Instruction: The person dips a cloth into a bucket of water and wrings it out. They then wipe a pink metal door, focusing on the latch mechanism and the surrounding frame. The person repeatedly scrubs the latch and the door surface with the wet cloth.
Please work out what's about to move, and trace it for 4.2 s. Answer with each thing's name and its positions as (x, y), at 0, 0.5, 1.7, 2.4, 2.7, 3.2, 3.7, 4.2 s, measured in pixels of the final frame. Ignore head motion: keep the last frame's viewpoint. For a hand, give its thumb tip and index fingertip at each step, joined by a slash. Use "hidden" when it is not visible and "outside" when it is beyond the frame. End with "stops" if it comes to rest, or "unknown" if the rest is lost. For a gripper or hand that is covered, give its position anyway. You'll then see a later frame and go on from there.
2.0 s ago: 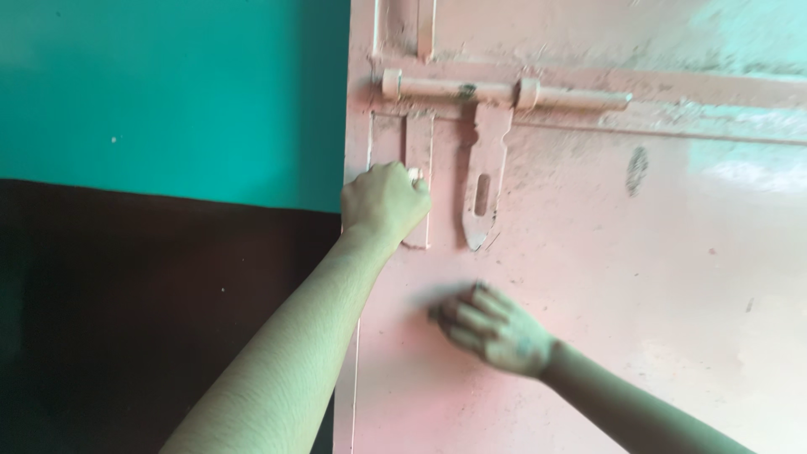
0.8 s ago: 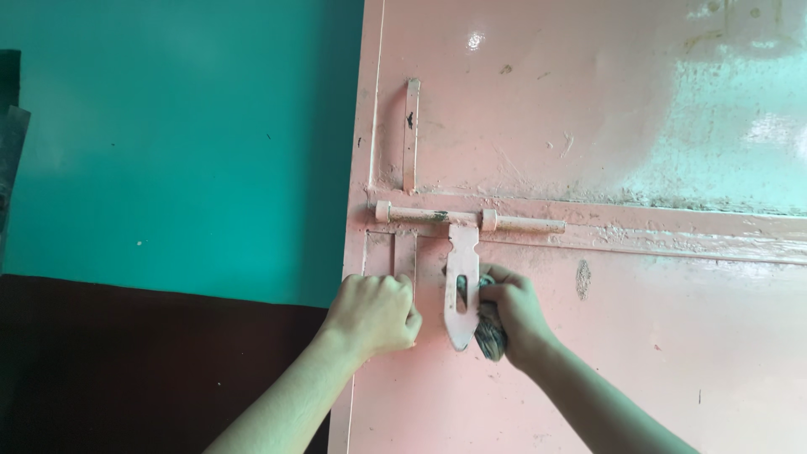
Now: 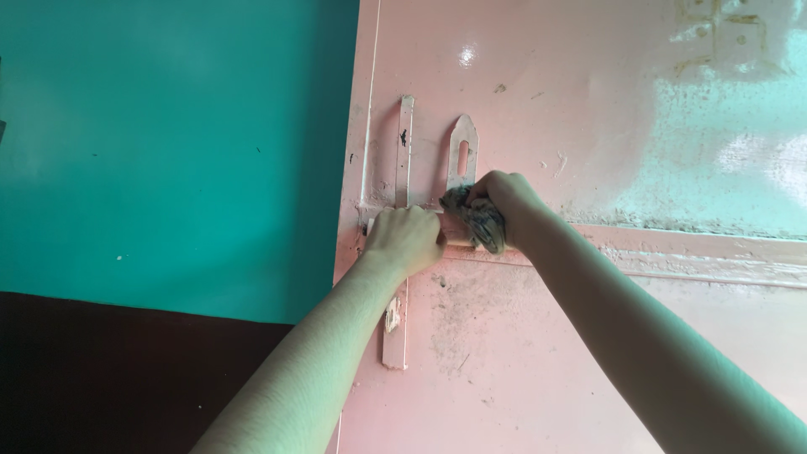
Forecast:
grey patterned cloth: (478, 219) (443, 306) (440, 310) (446, 321) (419, 315) (440, 321) (461, 346) (440, 354)
pink metal bolt latch with slotted hasp: (460, 183) (464, 183) (469, 194) (465, 191) (468, 197) (470, 199) (468, 195) (466, 191)
left hand: (435, 236)/(419, 243) (439, 231)/(436, 236) (463, 230)/(444, 242) (456, 232)/(438, 235) (455, 237)/(442, 239) (456, 238)/(444, 242) (454, 235)/(440, 240) (453, 231)/(438, 235)
right hand: (475, 193)/(470, 200) (469, 327)/(443, 309) (462, 320)/(438, 305) (472, 331)/(448, 316) (435, 325)/(413, 313) (457, 342)/(431, 327) (483, 358)/(458, 343) (459, 359)/(438, 355)

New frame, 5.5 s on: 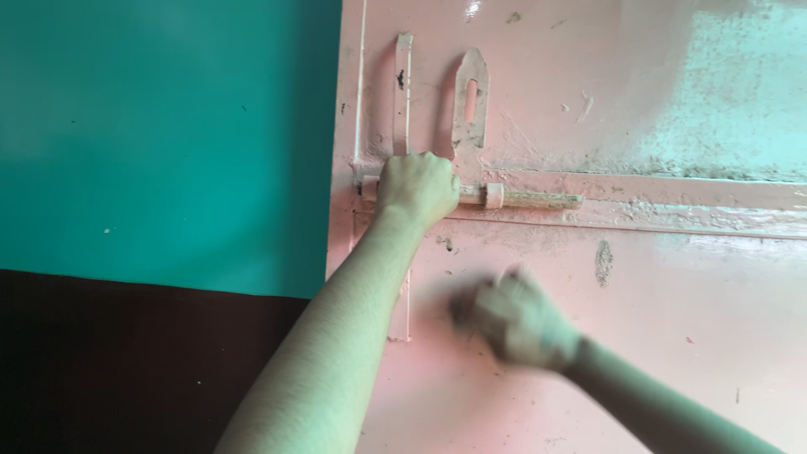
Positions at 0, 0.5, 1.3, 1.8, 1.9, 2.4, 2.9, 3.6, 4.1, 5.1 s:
grey patterned cloth: (464, 306) (454, 252) (449, 288) (505, 228) (502, 222) (523, 226) (509, 224) (486, 225) (479, 233) (483, 286)
pink metal bolt latch with slotted hasp: (469, 132) (472, 129) (482, 118) (482, 115) (478, 109) (473, 113) (469, 126) (462, 115) (459, 124) (462, 107)
left hand: (453, 178)/(434, 189) (450, 174)/(434, 185) (457, 169)/(438, 181) (453, 171)/(438, 182) (448, 167)/(434, 181) (447, 174)/(433, 186) (445, 183)/(432, 191) (423, 191)/(414, 191) (424, 199)/(414, 200) (422, 185)/(414, 189)
right hand: (487, 324)/(454, 308) (474, 268)/(459, 262) (466, 285)/(446, 276) (522, 253)/(504, 241) (516, 237)/(504, 218) (548, 249)/(522, 229) (481, 250)/(459, 230) (467, 247)/(442, 231) (457, 247)/(443, 236) (443, 289)/(430, 280)

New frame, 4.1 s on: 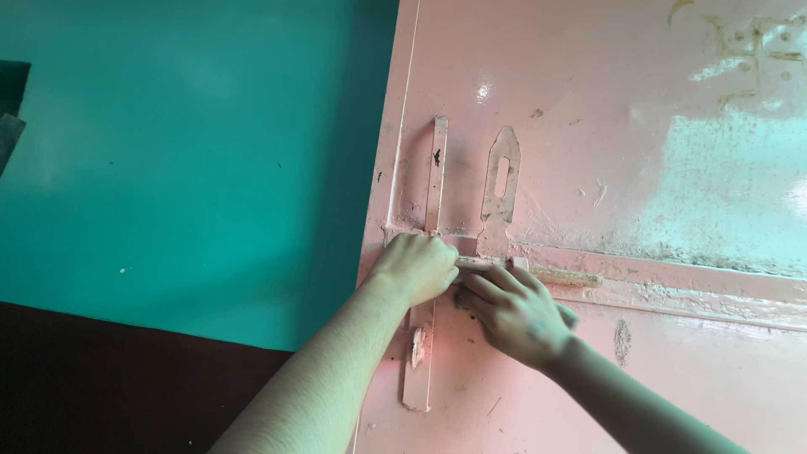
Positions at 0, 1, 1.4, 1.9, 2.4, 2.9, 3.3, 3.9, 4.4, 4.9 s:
grey patterned cloth: (504, 306) (507, 363) (528, 337) (479, 357) (445, 348) (424, 338) (421, 327) (412, 361) (407, 363) (412, 336)
pink metal bolt latch with slotted hasp: (498, 207) (501, 193) (504, 196) (524, 283) (524, 283) (524, 283) (524, 283) (486, 312) (499, 317) (489, 340)
left hand: (449, 268)/(439, 268) (448, 255)/(440, 257) (450, 250)/(440, 260) (434, 275)/(427, 260) (449, 345)/(421, 263) (417, 269)/(417, 274) (414, 237)/(413, 242) (409, 255)/(410, 259) (397, 259)/(399, 264) (411, 274)/(401, 262)
right hand: (482, 319)/(469, 307) (465, 363)/(452, 352) (437, 298)/(435, 285) (435, 294)/(435, 280) (437, 282)/(429, 278) (462, 375)/(468, 341) (476, 396)/(470, 387) (482, 296)/(499, 286) (508, 300)/(528, 294) (454, 270)/(452, 234)

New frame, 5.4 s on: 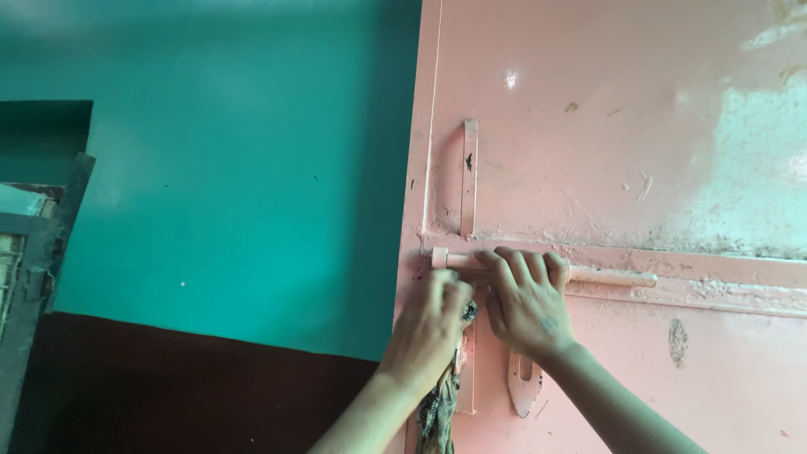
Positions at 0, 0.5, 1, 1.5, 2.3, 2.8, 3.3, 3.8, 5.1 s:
grey patterned cloth: (441, 391) (428, 397) (407, 427) (439, 382) (473, 363) (486, 428) (488, 432) outside (549, 449)
left hand: (463, 321)/(461, 290) (468, 318)/(477, 312) (424, 361)/(431, 348) (466, 311)/(466, 301) (485, 297)/(499, 296) (485, 312)/(487, 299) (481, 320)/(484, 313) (475, 428)/(483, 411) (498, 322)/(496, 302)
right hand: (492, 293)/(485, 254) (494, 294)/(481, 255) (494, 297)/(482, 253) (489, 298)/(480, 248) (501, 289)/(487, 255) (496, 291)/(491, 264) (495, 311)/(479, 276) (499, 315)/(484, 269) (534, 421)/(499, 364)

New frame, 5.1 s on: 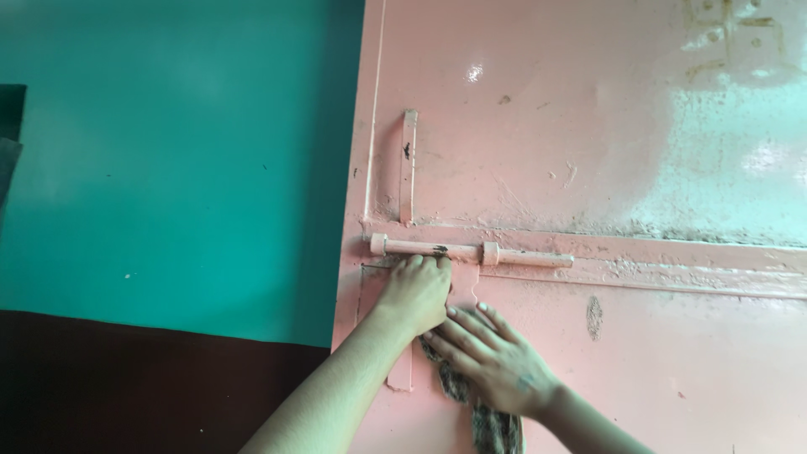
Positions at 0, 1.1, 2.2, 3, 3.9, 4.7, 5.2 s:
grey patterned cloth: (479, 401) (515, 415) (562, 368) (586, 396) outside outside outside
left hand: (438, 293)/(436, 275) (452, 304)/(441, 292) (439, 263)/(434, 268) (427, 304)/(424, 312) (423, 445)/(421, 446) outside outside
right hand: (468, 379)/(434, 330) (507, 358)/(507, 301) (562, 308)/(547, 263) (592, 358)/(591, 321) outside outside outside

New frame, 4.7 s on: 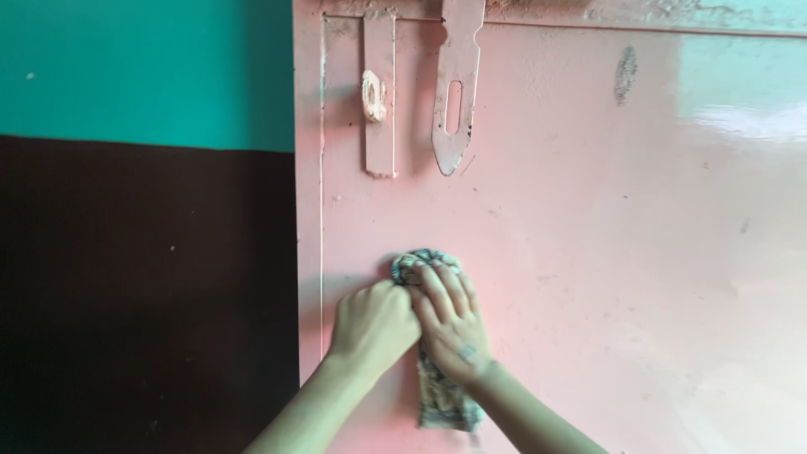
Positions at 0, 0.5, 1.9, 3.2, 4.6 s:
grey patterned cloth: (439, 347) (472, 366) (482, 289) (416, 427) outside
left hand: (400, 310)/(397, 309) (439, 326)/(452, 327) (393, 342)/(405, 333) (365, 409)/(372, 379) outside
right hand: (424, 315)/(412, 281) (487, 317)/(468, 276) (489, 314)/(458, 296) (428, 442)/(395, 436) outside

